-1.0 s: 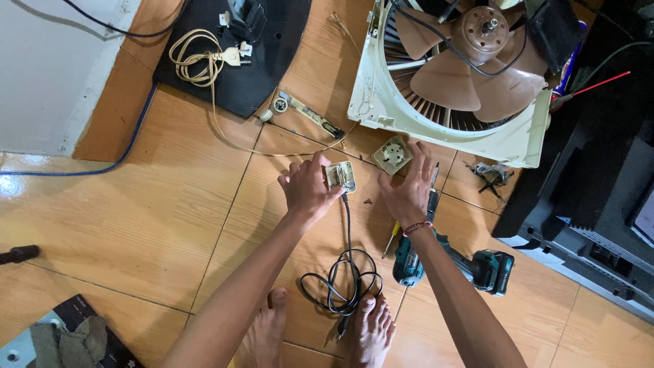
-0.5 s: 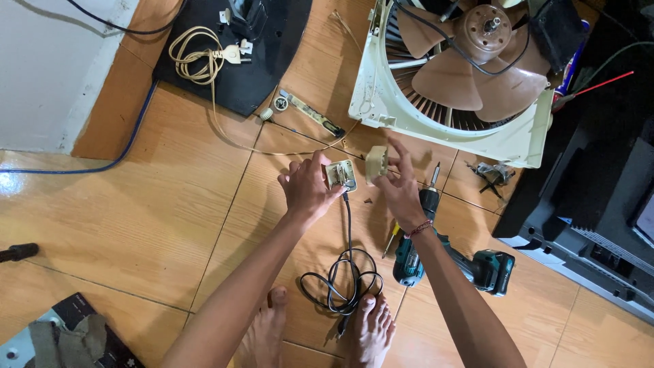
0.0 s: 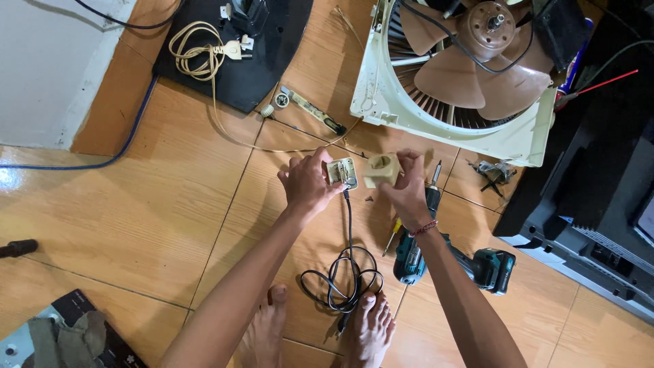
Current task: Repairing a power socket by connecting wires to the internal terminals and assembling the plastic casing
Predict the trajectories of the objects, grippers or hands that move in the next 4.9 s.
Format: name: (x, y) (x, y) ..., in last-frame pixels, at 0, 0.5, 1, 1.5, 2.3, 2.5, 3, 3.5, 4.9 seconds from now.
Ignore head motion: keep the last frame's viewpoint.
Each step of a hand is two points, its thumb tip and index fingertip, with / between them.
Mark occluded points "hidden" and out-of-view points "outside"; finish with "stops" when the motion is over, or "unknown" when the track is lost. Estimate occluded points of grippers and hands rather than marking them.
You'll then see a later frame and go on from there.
cream socket cover: (381, 170) (359, 172) (359, 178) (360, 174) (358, 171) (357, 170) (361, 171) (355, 171) (353, 170)
left hand: (342, 185)/(329, 162) (343, 183)/(329, 161) (340, 185)/(330, 160) (341, 186)/(331, 160) (345, 187)/(329, 161) (339, 184)/(335, 140) (340, 185)/(364, 149) (337, 185)/(355, 154) (348, 192)/(353, 150)
right hand: (377, 182)/(399, 154) (355, 195)/(364, 164) (360, 199)/(370, 166) (360, 197)/(370, 154) (347, 191)/(366, 150) (346, 191)/(364, 148) (347, 191)/(372, 146) (348, 190)/(377, 168) (351, 205)/(347, 199)

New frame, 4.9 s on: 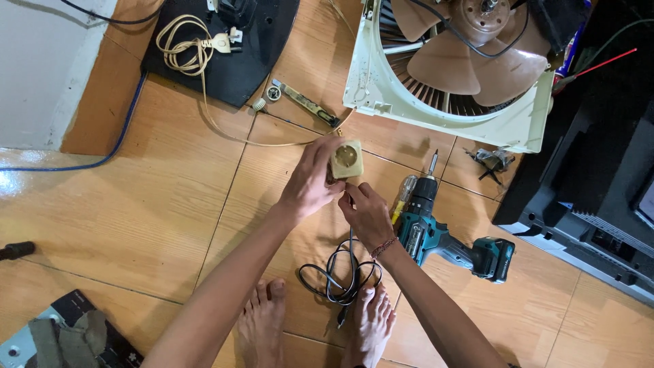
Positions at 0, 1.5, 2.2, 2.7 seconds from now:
cream socket cover: (346, 158) (321, 150) (332, 165) (332, 166)
left hand: (343, 181)/(345, 137) (328, 172)/(310, 134) (327, 188)/(329, 148) (326, 190)/(327, 152)

